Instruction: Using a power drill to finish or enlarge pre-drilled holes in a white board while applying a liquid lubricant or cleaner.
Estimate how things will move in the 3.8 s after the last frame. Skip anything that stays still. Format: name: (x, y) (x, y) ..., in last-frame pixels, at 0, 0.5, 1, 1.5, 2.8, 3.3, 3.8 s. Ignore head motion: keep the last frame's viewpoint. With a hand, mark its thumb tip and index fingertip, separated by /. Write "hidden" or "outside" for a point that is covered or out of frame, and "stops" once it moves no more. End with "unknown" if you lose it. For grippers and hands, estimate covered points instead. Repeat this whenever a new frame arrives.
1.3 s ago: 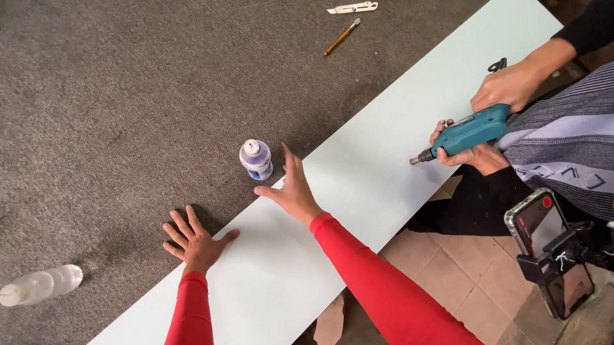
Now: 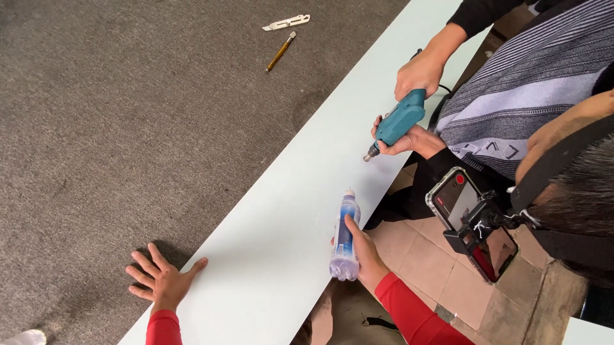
plastic bottle with blue label: (345, 238) (359, 207) (355, 200) (354, 199) (219, 180) stops
right hand: (345, 216)/(339, 230) (366, 186)/(356, 192) (359, 179)/(350, 187) (359, 179)/(349, 186) (225, 210)/(237, 165) (313, 248)/(315, 224) (382, 238)/(378, 242)

